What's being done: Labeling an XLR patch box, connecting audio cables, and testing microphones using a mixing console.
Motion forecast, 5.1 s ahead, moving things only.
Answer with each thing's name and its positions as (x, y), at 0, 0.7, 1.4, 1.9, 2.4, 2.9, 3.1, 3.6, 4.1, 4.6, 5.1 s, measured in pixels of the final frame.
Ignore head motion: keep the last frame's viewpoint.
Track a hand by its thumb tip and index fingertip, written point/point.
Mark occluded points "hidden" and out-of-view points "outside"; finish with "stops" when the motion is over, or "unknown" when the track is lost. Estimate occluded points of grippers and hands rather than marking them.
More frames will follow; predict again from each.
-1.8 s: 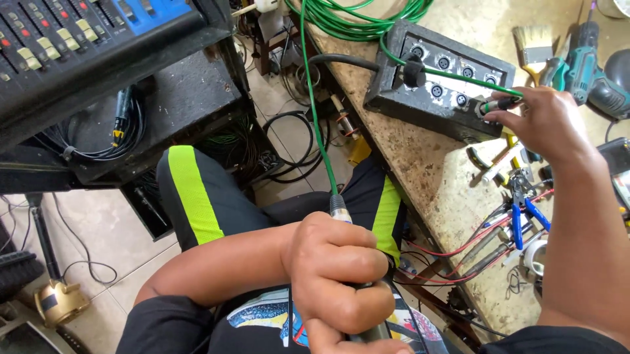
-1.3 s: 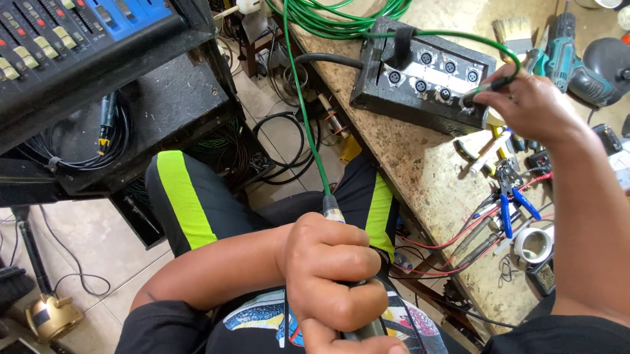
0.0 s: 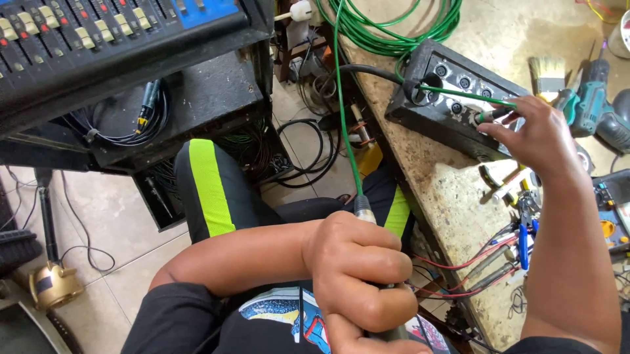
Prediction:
handheld microphone: (388, 315) (368, 294) (380, 288) (412, 302) (417, 303) (424, 289) (425, 293) (422, 288) (414, 284) (409, 280) (374, 317)
green cable with XLR plug: (492, 115) (492, 117) (492, 114) (492, 114) (489, 116) (496, 117) (497, 115) (495, 117) (505, 112) (494, 119) (496, 118)
left hand: (414, 339)/(420, 350) (395, 323)/(389, 329) (420, 315)/(405, 288) (431, 323)/(448, 323) (431, 327)/(452, 330) (452, 320)/(453, 309) (456, 322)/(462, 316) (450, 317)/(459, 312) (443, 313)/(450, 307) (435, 312)/(444, 305) (393, 344)/(393, 347)
right hand: (482, 129)/(498, 110) (496, 111)/(509, 103) (371, 233)/(352, 218) (515, 140)/(530, 131) (583, 40)/(565, 41) (500, 130)/(506, 120) (484, 128)/(497, 121) (484, 127)/(494, 119) (494, 121)/(501, 120) (480, 127)/(489, 116) (481, 130)/(492, 112)

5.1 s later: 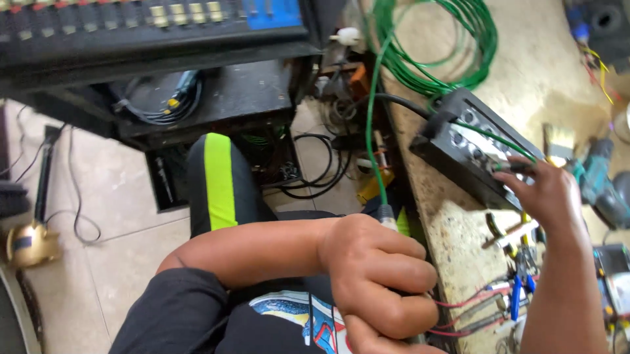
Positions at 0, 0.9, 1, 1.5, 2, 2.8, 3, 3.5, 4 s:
handheld microphone: (408, 317) (410, 326) (407, 324) (399, 295) (393, 288) (372, 298) (377, 301) (379, 299) (377, 283)
green cable with XLR plug: (512, 167) (519, 162) (526, 160) (496, 151) (493, 152) (491, 152) (492, 152) (485, 141) (475, 136)
left hand: (423, 345)/(428, 346) outside outside (415, 323)/(435, 328) (410, 316)/(425, 315) (388, 330)/(396, 328) (392, 329)/(397, 319) (406, 333)/(408, 327) (394, 315)/(403, 310)
right hand: (495, 176)/(507, 161) (505, 169)/(510, 168) (511, 164)/(518, 168) (479, 158)/(489, 151) (473, 160)/(485, 149) (474, 161)/(485, 151) (475, 159)/(484, 155) (473, 150)/(481, 146) (458, 146)/(466, 140)

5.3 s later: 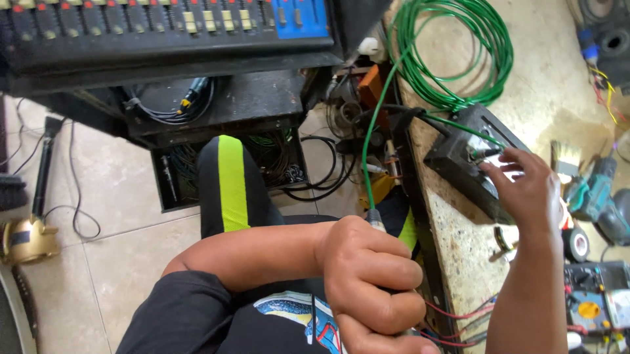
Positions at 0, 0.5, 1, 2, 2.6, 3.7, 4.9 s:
handheld microphone: (400, 313) (393, 301) (441, 252) (399, 297) (437, 301) (478, 296) (455, 312)
green cable with XLR plug: (485, 153) (486, 153) (486, 153) (486, 153) (486, 153) (490, 151) (510, 142)
left hand: (427, 347)/(427, 344) (421, 326)/(424, 320) (321, 126)/(322, 61) (319, 149)/(320, 144) (429, 333)/(458, 333) (492, 332)/(516, 327) (447, 286)/(473, 271)
right hand: (483, 165)/(500, 153) (483, 167)/(506, 145) (380, 223)/(381, 210) (365, 262)/(372, 240) (437, 285)/(407, 257) (471, 157)/(485, 156) (478, 145)/(488, 144)

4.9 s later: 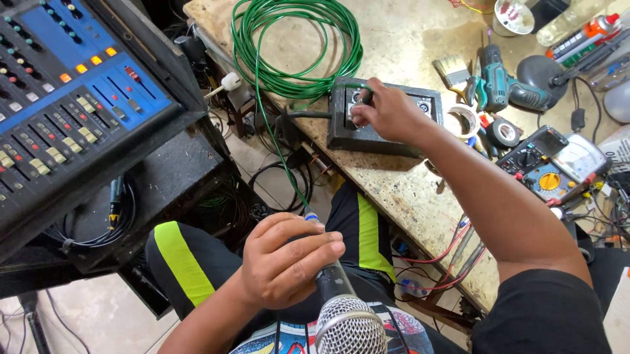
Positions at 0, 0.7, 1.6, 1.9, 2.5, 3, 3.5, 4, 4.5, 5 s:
handheld microphone: (337, 290) (347, 289) (350, 283) (353, 282) (375, 327) (360, 318) (386, 279) (395, 264) (391, 258) (388, 255)
green cable with XLR plug: (364, 100) (434, 101) (433, 101) (431, 100) (428, 100) stops
left hand: (319, 272)/(341, 244) (325, 269)/(349, 250) (330, 269)/(352, 245) (336, 268)/(357, 245) (380, 321)/(397, 308) (365, 343)/(390, 323) (403, 303)/(414, 287) (399, 286)/(421, 277) (393, 280)/(420, 270) (390, 277)/(417, 267)
right hand: (353, 112)/(363, 105) (423, 108)/(427, 101) (419, 95)/(445, 115) (417, 95)/(445, 109) (413, 95)/(439, 116) (412, 155)/(414, 174) (382, 182)/(392, 201) stops

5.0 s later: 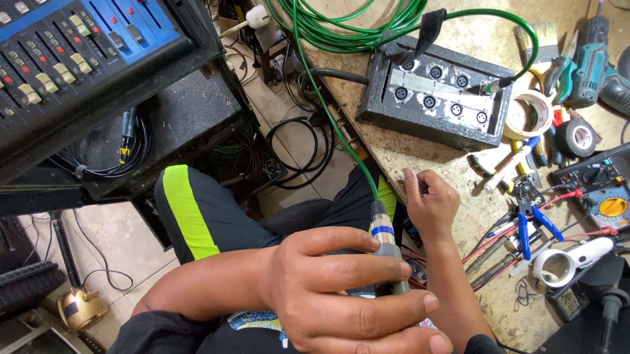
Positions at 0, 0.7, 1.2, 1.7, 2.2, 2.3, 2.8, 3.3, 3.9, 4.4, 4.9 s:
handheld microphone: (402, 310) (401, 313) (403, 314) (403, 314) (414, 311) (416, 309) (431, 308) (434, 304) (434, 302) (426, 305) (332, 329)
left hand: (398, 345)/(437, 335) (392, 349)/(436, 339) (401, 350)/(437, 339) (417, 348)/(443, 339) (425, 344)/(452, 334) (433, 345)/(456, 331) (455, 345)/(469, 335) (465, 342)/(473, 330) (462, 337)/(472, 327) (446, 340)/(464, 332) outside/(376, 352)
right hand: (407, 172)/(415, 191) (406, 172)/(415, 192) (405, 172)/(414, 191) (405, 172)/(414, 191) (404, 172)/(412, 190) (404, 172)/(411, 190) (403, 173)/(410, 191) (403, 174)/(410, 192) (403, 173)/(411, 192) (427, 166)/(430, 182) (499, 91)/(510, 81)

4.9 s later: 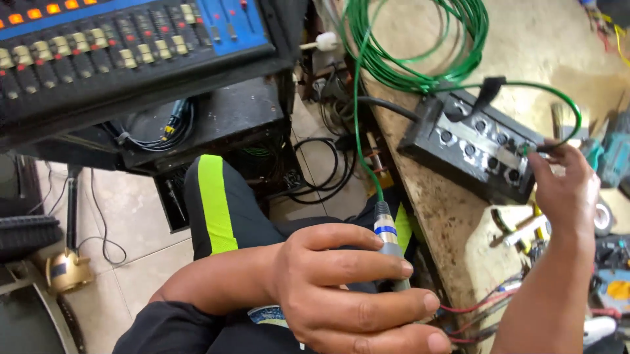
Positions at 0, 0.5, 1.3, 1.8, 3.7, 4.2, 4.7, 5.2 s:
handheld microphone: (403, 310) (355, 307) (307, 289) (309, 274) (457, 215) (392, 149) (442, 234) (364, 277)
green cable with XLR plug: (532, 149) (534, 149) (543, 149) stops
left hand: (405, 340)/(444, 336) (373, 345)/(395, 341) (336, 276)/(324, 246) (335, 266)/(327, 233) outside unknown
right hand: (532, 154)/(543, 147) (527, 151)/(542, 149) (528, 160)/(534, 145) (516, 157)/(526, 149) (378, 187)/(393, 201) (408, 178)/(409, 167) (360, 202)/(393, 205) (304, 278)/(340, 260)

